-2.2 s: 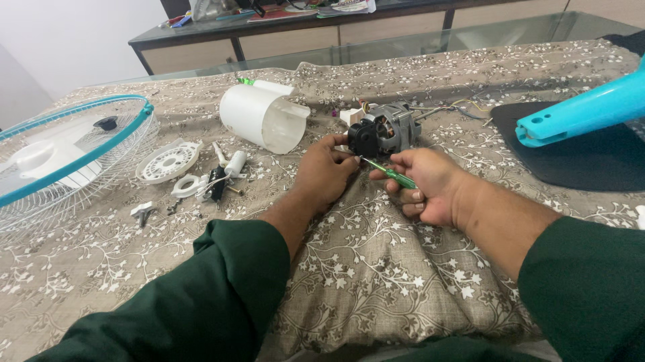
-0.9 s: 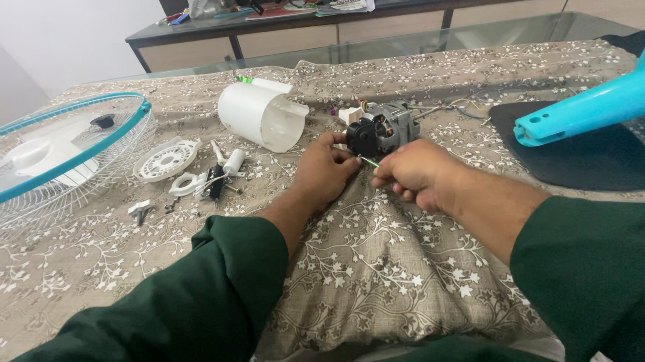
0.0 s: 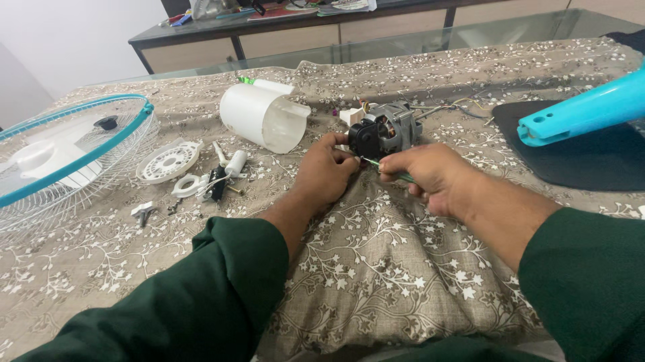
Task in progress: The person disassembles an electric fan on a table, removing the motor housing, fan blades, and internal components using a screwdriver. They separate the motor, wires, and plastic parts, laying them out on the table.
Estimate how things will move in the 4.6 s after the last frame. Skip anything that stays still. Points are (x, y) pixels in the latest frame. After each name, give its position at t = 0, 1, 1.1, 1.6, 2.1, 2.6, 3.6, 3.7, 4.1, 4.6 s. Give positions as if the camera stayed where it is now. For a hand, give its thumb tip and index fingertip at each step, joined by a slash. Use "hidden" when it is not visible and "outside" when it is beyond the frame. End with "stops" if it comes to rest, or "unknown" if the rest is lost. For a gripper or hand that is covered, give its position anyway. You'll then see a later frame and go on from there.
green-handled screwdriver: (395, 173) (376, 163) (372, 161) (346, 168) (267, 206) (250, 206) (253, 207) (253, 207) (254, 211) (273, 210)
black wired part with white cylindrical capacitor: (219, 181) (219, 181) (219, 181) (219, 181) (219, 181) (210, 183) (105, 184) (73, 189) (88, 223) (99, 218)
left hand: (356, 162)/(349, 144) (356, 162)/(348, 143) (356, 162)/(347, 143) (334, 168)/(331, 146) (186, 222)/(175, 211) (204, 204)/(173, 189) (87, 198)/(75, 199) (61, 208)/(46, 210) (87, 238)/(64, 238) (150, 207)/(141, 204)
right hand: (384, 165)/(384, 164) (380, 165)/(381, 177) (385, 165)/(390, 173) (354, 174)/(362, 173) (268, 215)/(264, 203) (247, 215)/(255, 205) (250, 214)/(259, 207) (249, 214)/(259, 207) (249, 219)/(257, 209) (283, 191)/(283, 177)

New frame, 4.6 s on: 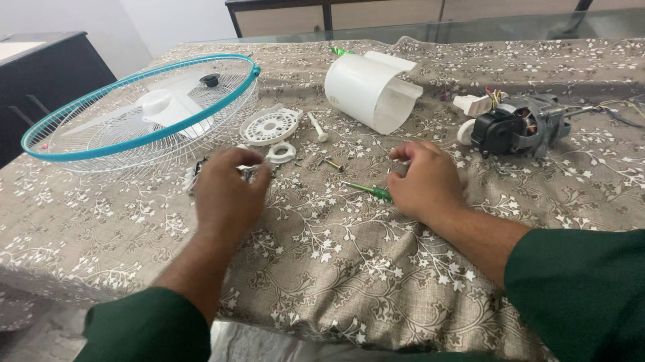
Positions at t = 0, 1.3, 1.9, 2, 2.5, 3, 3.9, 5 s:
white tissue paper: hidden hidden outside outside outside outside (393, 203) (85, 215)
left hand: (268, 169)/(259, 165) (334, 152)/(319, 137) (578, 177)/(565, 160) (614, 197)/(599, 173) outside outside (364, 172)/(367, 145) (173, 164)/(165, 158)
right hand: (395, 175)/(397, 159) (419, 141)/(414, 141) (622, 160)/(630, 157) outside outside outside (518, 112)/(512, 133) (451, 183)/(459, 178)

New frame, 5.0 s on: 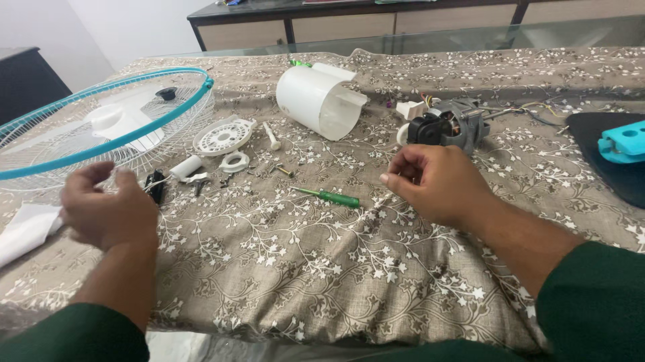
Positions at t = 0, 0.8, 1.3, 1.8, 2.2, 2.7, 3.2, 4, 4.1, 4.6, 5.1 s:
green-handled screwdriver: (331, 197) (346, 190) (453, 149) (466, 190) (459, 194) (449, 195) (452, 183) (440, 182) (439, 182) (445, 187) (452, 183)
left hand: (123, 176)/(115, 171) (355, 198)/(359, 188) (448, 153)/(448, 155) (445, 188)/(454, 180) (413, 147)/(413, 149) (416, 151)/(430, 160) stops
right hand: (388, 182)/(397, 178) (483, 173)/(495, 165) (434, 180)/(433, 171) (486, 165)/(447, 175) (459, 184)/(452, 189) (452, 187)/(441, 190) (453, 171)/(442, 176) (449, 177)/(437, 183) (452, 178)/(435, 181) (437, 172)/(433, 180) (437, 165)/(439, 174)

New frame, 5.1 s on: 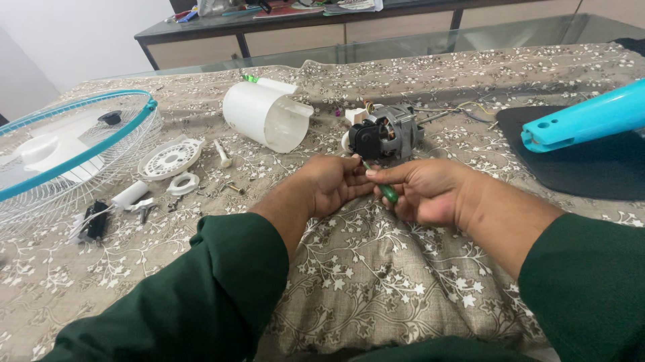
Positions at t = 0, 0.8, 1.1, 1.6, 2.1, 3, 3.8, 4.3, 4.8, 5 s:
green-handled screwdriver: (385, 188) (390, 177) (388, 181) (390, 185) (413, 144) (403, 175) (395, 183) (397, 188) stops
black gearbox cover plate: (366, 139) (366, 139) (366, 139) (366, 139) (378, 152) (384, 170) (381, 171) (379, 170) (383, 173) (386, 173)
left hand: (354, 156)/(368, 166) (355, 156)/(368, 169) (355, 157)/(368, 168) (354, 155)/(371, 166) (356, 159)/(369, 167) (367, 165)/(372, 171) (361, 164)/(370, 172) (364, 163)/(370, 172) (358, 163)/(364, 181) (329, 162)/(336, 178)
right hand: (371, 172)/(374, 180) (375, 152)/(373, 173) (375, 166)/(375, 173) (375, 167)/(371, 176) (400, 154)/(412, 157) (392, 188)/(398, 176) (385, 191)/(394, 178) (384, 196)/(390, 177) (385, 195)/(398, 177) (389, 193)/(401, 180)

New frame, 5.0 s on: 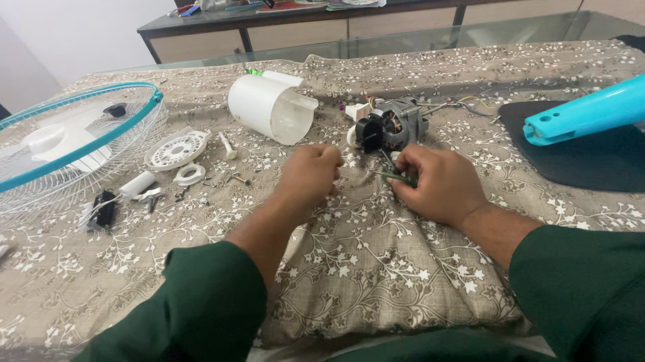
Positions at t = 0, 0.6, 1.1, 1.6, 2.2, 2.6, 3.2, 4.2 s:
green-handled screwdriver: (397, 177) (412, 160) (408, 174) (403, 160) (395, 165) (399, 164) (437, 124) (454, 165)
black gearbox cover plate: (391, 162) (392, 158) (378, 173) (340, 174) (340, 174) (341, 175) (346, 177) (329, 175)
small white plastic gear: hidden hidden hidden hidden hidden (396, 170) (416, 144) (428, 151)
left hand: (336, 151)/(342, 167) (196, 194)/(178, 191) (363, 186)/(357, 152) (323, 176)/(334, 160) (325, 178)/(332, 164) (325, 178)/(330, 166) (339, 173)/(338, 158) (392, 167)/(392, 164)
right hand: (393, 182)/(406, 170) (401, 169)/(409, 162) (392, 182)/(392, 164) (399, 174)/(407, 154) (385, 179)/(392, 154) (387, 181)/(402, 167) (423, 134)/(416, 136) (445, 149)/(428, 154)

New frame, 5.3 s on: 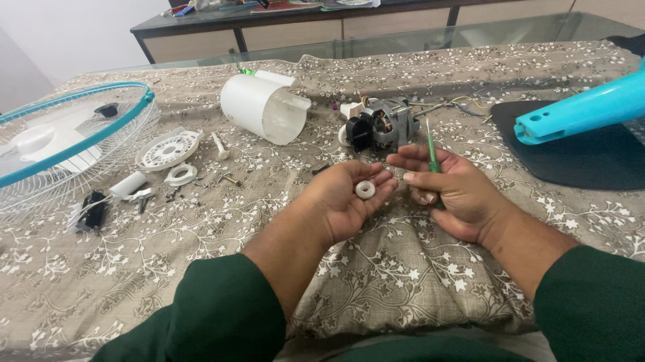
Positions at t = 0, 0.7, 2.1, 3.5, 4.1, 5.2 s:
green-handled screwdriver: (433, 161) (436, 160) (404, 146) (319, 192) (317, 191) (312, 202)
black gearbox cover plate: (321, 170) (321, 170) (321, 170) (292, 184) (293, 181) (279, 182)
small white plastic gear: (365, 189) hidden (265, 183) (265, 183) (261, 168) (244, 188)
left hand: (366, 165)/(382, 169) (270, 182)/(274, 159) (252, 187)/(253, 177) (232, 203)/(216, 179) (248, 161)/(262, 169) (241, 195)/(229, 170)
right hand: (411, 178)/(403, 153) (419, 169)/(408, 156) (389, 163)/(386, 165) (311, 203)/(311, 179) (312, 202)/(315, 177) (322, 210)/(303, 182)

